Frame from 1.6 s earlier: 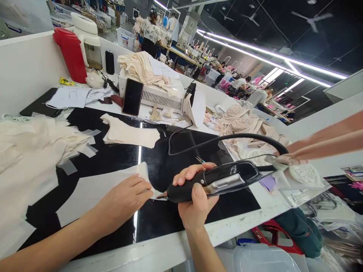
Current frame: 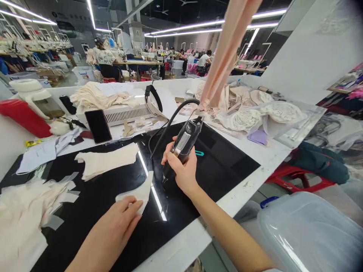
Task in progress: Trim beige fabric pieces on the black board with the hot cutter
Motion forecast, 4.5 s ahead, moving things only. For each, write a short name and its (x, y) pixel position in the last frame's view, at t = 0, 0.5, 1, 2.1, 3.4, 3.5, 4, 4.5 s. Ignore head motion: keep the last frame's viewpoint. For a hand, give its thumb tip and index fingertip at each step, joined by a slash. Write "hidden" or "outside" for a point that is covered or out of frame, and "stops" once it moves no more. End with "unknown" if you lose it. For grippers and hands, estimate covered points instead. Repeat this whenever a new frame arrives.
black hot cutter: (183, 146) (172, 145) (161, 143) (159, 153) (163, 164) (163, 163) (160, 168) (167, 179)
beige fabric piece: (126, 206) (126, 224) (123, 226) (123, 229) (119, 234) (118, 234) (111, 231) (112, 235)
left hand: (137, 213)/(143, 205) (146, 200)/(151, 182) (143, 204)/(146, 189) (142, 205)/(149, 185) (135, 220)/(136, 219) (129, 223)/(136, 223) (110, 210)/(131, 200) (124, 204)/(140, 196)
right hand: (164, 153)/(173, 147) (152, 157)/(164, 151) (142, 158)/(153, 150) (138, 168)/(151, 159) (138, 180)/(152, 168) (138, 180)/(151, 168) (136, 184)/(147, 166) (146, 197)/(153, 173)

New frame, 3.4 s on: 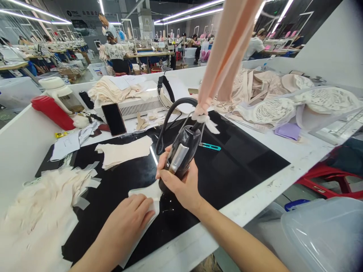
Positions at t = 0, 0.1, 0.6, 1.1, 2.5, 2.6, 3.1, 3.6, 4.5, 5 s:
black hot cutter: (181, 156) (180, 155) (179, 160) (191, 172) (171, 147) (170, 146) (174, 150) (180, 153) (184, 157) (185, 159)
beige fabric piece: (136, 219) (136, 219) (129, 216) (130, 219) (131, 222) (131, 223) (130, 223) (129, 224) (126, 226) (126, 226)
left hand: (150, 208)/(151, 208) (145, 210)/(152, 212) (127, 197)/(146, 190) (140, 192)/(154, 187) (139, 194)/(153, 189) (139, 194)/(153, 189) (137, 194)/(153, 190) (137, 196)/(153, 196) (143, 203)/(157, 204) (142, 205)/(157, 207)
right hand: (155, 171)/(168, 160) (155, 171)/(167, 160) (154, 175)/(164, 158) (165, 188)/(171, 165) (146, 154)/(156, 142) (147, 153)/(156, 142) (150, 159)/(159, 146) (154, 162)/(164, 148) (157, 170)/(168, 154) (159, 171)/(169, 156)

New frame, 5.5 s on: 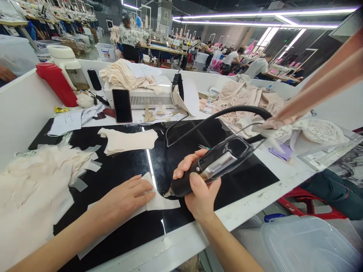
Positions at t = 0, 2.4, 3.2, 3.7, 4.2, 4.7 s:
black hot cutter: (211, 165) (270, 130) stops
beige fabric piece: (125, 212) (137, 178) (130, 144) (131, 143) (129, 146) (129, 146)
left hand: (141, 196)/(157, 199) (139, 150)/(145, 146) (122, 141)/(119, 137) (116, 139)/(117, 134) unknown

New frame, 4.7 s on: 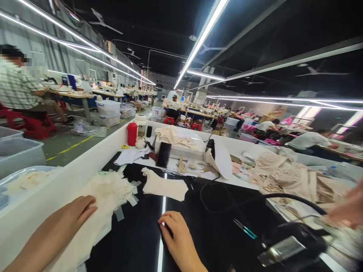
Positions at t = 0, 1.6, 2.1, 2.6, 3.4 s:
beige fabric piece: (94, 212) (86, 227) (84, 234) (85, 231) (90, 232)
left hand: (94, 205)/(95, 206) (73, 208)/(80, 211) (97, 188)/(102, 189) (90, 185)/(101, 183) (80, 205)/(98, 195)

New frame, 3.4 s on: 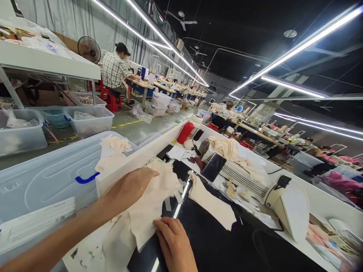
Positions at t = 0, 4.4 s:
beige fabric piece: (147, 202) outside
left hand: (147, 178)/(158, 175) (217, 260)/(226, 266)
right hand: (161, 229)/(154, 222) outside

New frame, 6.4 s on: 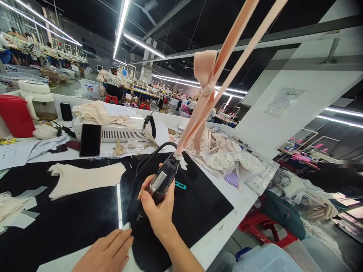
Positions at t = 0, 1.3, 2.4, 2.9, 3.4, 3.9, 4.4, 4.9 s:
black hot cutter: (161, 181) (140, 186) (139, 188) (134, 189) (132, 189) (133, 189) (138, 189) (150, 191)
beige fabric piece: (91, 257) outside outside stops
left hand: (123, 252)/(132, 240) (121, 266)/(132, 249) (113, 269)/(131, 250) (112, 269)/(129, 250) (113, 268)/(128, 250) (114, 270)/(130, 250) (114, 270)/(131, 251) (117, 267)/(128, 249)
right hand: (139, 191)/(153, 178) (140, 194)/(153, 173) (139, 196)/(151, 177) (134, 201)/(147, 177) (133, 202)/(146, 178) (134, 200)/(148, 178) (137, 197)/(150, 176) (147, 196)/(159, 177)

